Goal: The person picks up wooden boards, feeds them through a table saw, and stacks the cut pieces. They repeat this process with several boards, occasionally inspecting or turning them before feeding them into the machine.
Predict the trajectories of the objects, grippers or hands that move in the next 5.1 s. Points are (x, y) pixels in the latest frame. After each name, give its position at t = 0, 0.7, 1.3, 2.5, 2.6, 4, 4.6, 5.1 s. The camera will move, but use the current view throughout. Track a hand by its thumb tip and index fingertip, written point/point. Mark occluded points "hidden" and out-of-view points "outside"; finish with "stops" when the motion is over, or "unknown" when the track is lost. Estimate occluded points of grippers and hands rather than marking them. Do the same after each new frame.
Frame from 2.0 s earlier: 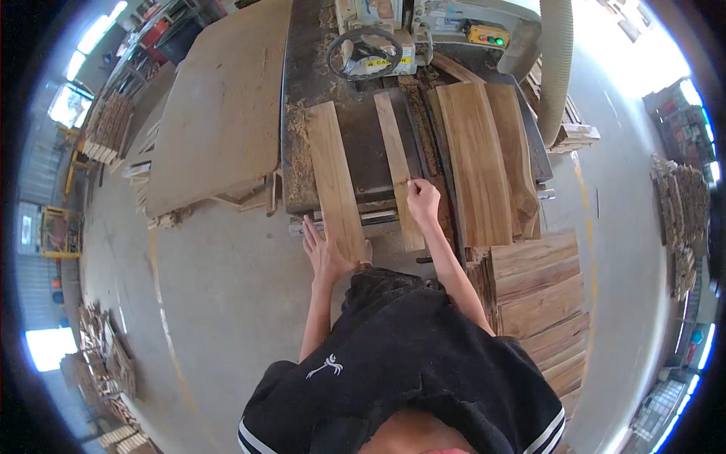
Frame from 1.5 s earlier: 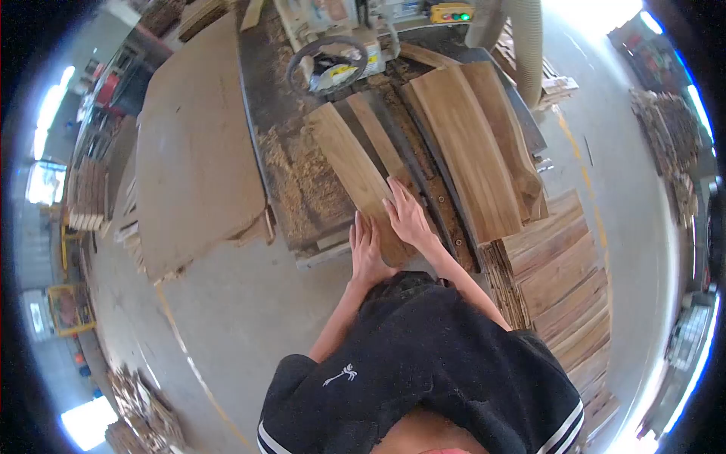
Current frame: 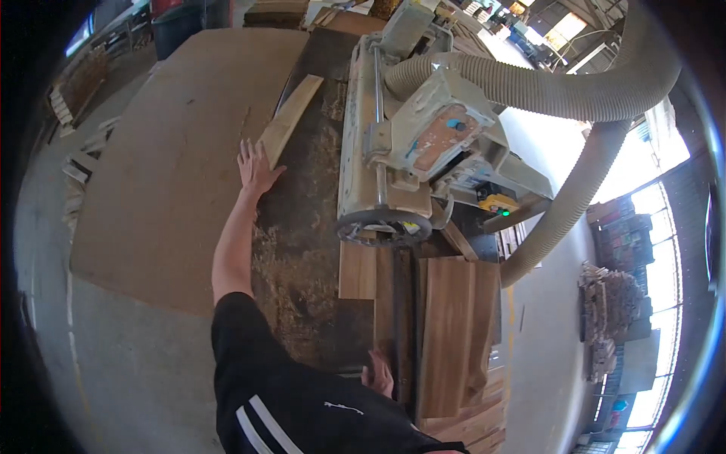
narrow wooden strip: (385, 309) (382, 314) (399, 354) (411, 322) (411, 321) (408, 341) stops
pale yellowish wooden plank: (288, 120) (333, 321) (358, 371) (399, 322) (401, 318) (399, 277) stops
wide brown straight-grained board: (447, 335) (447, 335) (447, 335) (447, 335) (447, 335) (440, 344) (446, 358) (428, 389)
left hand: (277, 166)/(260, 145) (299, 363)/(326, 350) (346, 423)/(327, 387) (377, 360)/(373, 309) (375, 358)/(374, 306) (370, 387)/(363, 361) (378, 418)/(370, 396) (396, 427)/(399, 414)
right hand: (365, 367)/(370, 351) (372, 376)/(368, 354) (406, 418)/(412, 401) (414, 386)/(421, 374) (413, 386)/(420, 374) (452, 365)/(470, 362) (463, 374)/(473, 362) (453, 390)/(454, 375)

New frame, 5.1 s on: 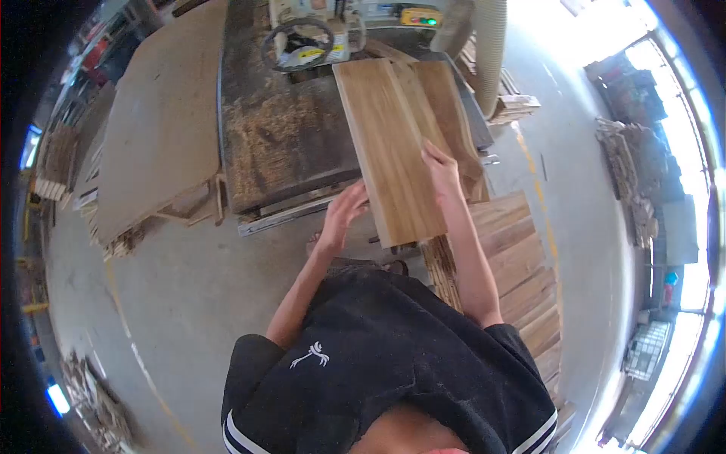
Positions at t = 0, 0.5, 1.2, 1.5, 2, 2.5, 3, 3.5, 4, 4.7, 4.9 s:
wide brown straight-grained board: (389, 153) (305, 161) (323, 136) (318, 118) (315, 81) (319, 73) (319, 73) hidden hidden hidden hidden
wide knotty wooden board: (422, 108) (422, 108) (422, 108) (422, 108) (422, 108) (413, 124) (412, 129) (426, 131) (330, 161) (316, 155) (334, 159)
left hand: (360, 192)/(367, 187) (317, 199)/(308, 179) (338, 224)/(314, 178) (321, 185)/(307, 146) (320, 151)/(298, 105) (322, 164)/(297, 128) (345, 206)/(328, 178) (361, 194)/(369, 192) (322, 212)/(329, 211) (354, 253)/(334, 201) (350, 264)/(325, 203)
right hand: (421, 151)/(420, 141) (323, 183)/(307, 190) (329, 195)/(331, 174) (330, 157)/(329, 143) (318, 106)/(319, 97) (410, 119)/(418, 116) (436, 134)/(445, 144) (471, 131)/(473, 142) (384, 160)/(376, 177) (331, 189)/(331, 184) (353, 176)/(361, 158)

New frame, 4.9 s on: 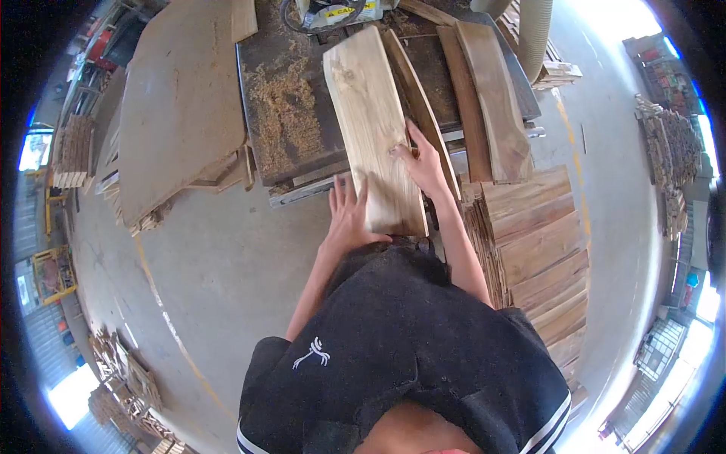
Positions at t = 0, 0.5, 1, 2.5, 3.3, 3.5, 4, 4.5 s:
wide knotty wooden board: (374, 131) (364, 130) (356, 130) (344, 121) (334, 95) (330, 86) (332, 79) (328, 62)
left hand: (390, 241)/(364, 175) (376, 225)/(342, 167) (367, 212)/(322, 173) (366, 205)/(329, 161) (352, 161)/(316, 110) (349, 143)/(312, 94) (342, 118)/(306, 74) (270, 39)/(254, 31)
right hand: (395, 148)/(403, 127) (399, 116)/(392, 106) (385, 117)/(391, 116) (371, 157)/(380, 134) (354, 106)/(363, 85) (349, 90)/(357, 71) (343, 70)/(350, 50) (342, 45)/(341, 42)

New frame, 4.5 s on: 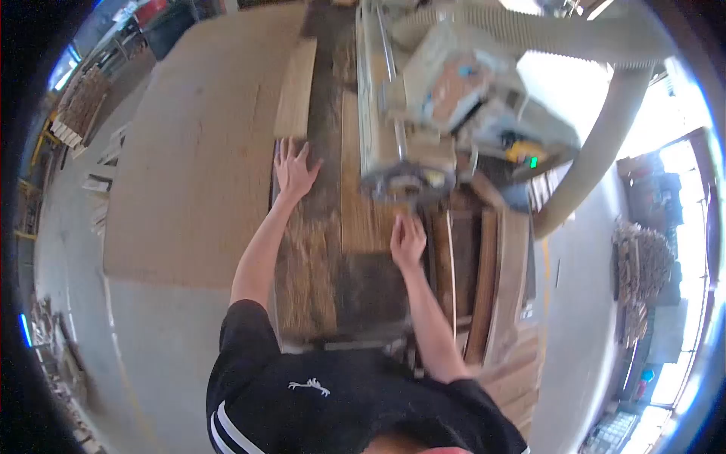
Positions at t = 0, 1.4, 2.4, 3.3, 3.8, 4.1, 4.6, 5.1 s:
pale yellowish wooden plank: (295, 90) (384, 315) (409, 258) (398, 227) (402, 235) hidden hidden hidden
wide brown straight-grained board: hidden (270, 199) (270, 199) (235, 188) (305, 333) (346, 366) (402, 347) (414, 296)
left hand: (320, 162)/(306, 140) (387, 389)/(382, 359) (399, 333)/(402, 283) (262, 227)/(227, 207) (295, 341)/(324, 314) (330, 370)/(355, 349) (399, 404)/(396, 369) (402, 356)/(402, 322)
right hand: (399, 221)/(399, 215) (407, 356)/(410, 343) (402, 285)/(401, 273) (396, 228)/(393, 226) (394, 324)/(387, 319) (398, 376)/(396, 358) (405, 358)/(414, 342) (405, 326)/(410, 309)

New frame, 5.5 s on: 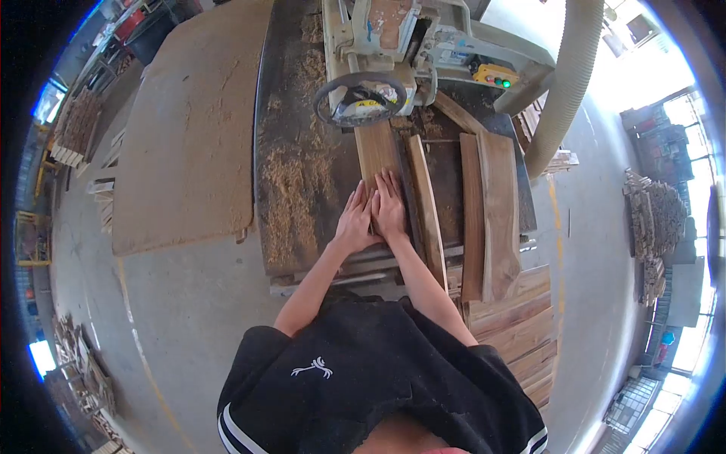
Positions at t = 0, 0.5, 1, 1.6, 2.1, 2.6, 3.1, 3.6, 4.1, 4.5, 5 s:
wide brown straight-grained board: (379, 170) (374, 148) (367, 137) hidden hidden hidden hidden hidden hidden hidden hidden
wide knotty wooden board: hidden (267, 29) (250, 71) (252, 134) (291, 270) (345, 308) (400, 300) (396, 261) (375, 194) (373, 163) (383, 161)
left hand: (382, 236)/(376, 189) (376, 195)/(367, 152) (284, 101)/(243, 88) (284, 179)/(283, 181) (278, 303)/(304, 266) (310, 334)/(342, 300) (389, 355)/(361, 316) (375, 310)/(356, 278) (374, 260)/(351, 217) (373, 225)/(344, 177) (352, 206)/(331, 156)
right hand: (377, 191)/(379, 175) (374, 156)/(374, 145) (347, 200)/(344, 186) (352, 200)/(346, 193) (321, 249)/(326, 228) (359, 315)/(365, 281) (402, 296)/(411, 272) (391, 294)/(395, 276) (378, 225)/(379, 209) (373, 184)/(375, 171) (404, 184)/(404, 178)

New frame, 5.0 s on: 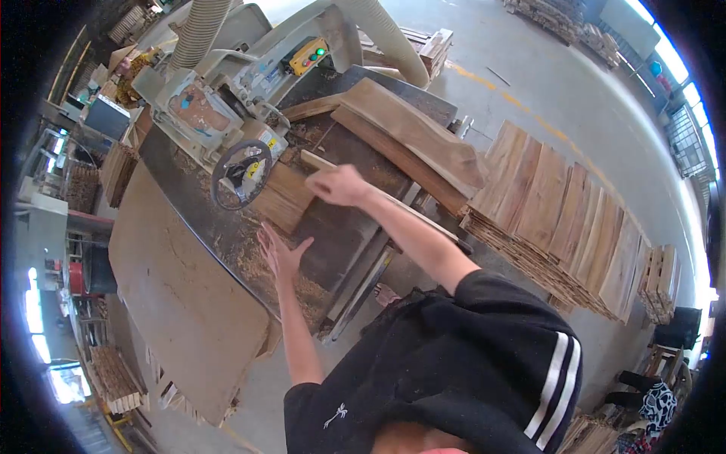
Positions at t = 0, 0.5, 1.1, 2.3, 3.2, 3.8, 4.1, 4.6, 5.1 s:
wavy-edged wooden board: (414, 134) (408, 134) (397, 228) (331, 239) (304, 204) (306, 201) (304, 201) (296, 195) (289, 196)
left hand: (309, 238)/(265, 224) (372, 256)/(343, 240) (464, 284)/(384, 261) (414, 290)/(357, 266) (332, 242)/(303, 215) (341, 244)/(302, 209) (351, 246)/(308, 225) (333, 230)/(297, 216) (240, 257)/(220, 262)
right hand: (316, 190)/(313, 186) (428, 173)/(438, 139) (424, 223)/(402, 225) (368, 255)/(364, 246) (321, 225)/(312, 215) (317, 224)/(308, 213) (323, 224)/(314, 217) (305, 215)/(300, 210) (273, 196)/(274, 195)

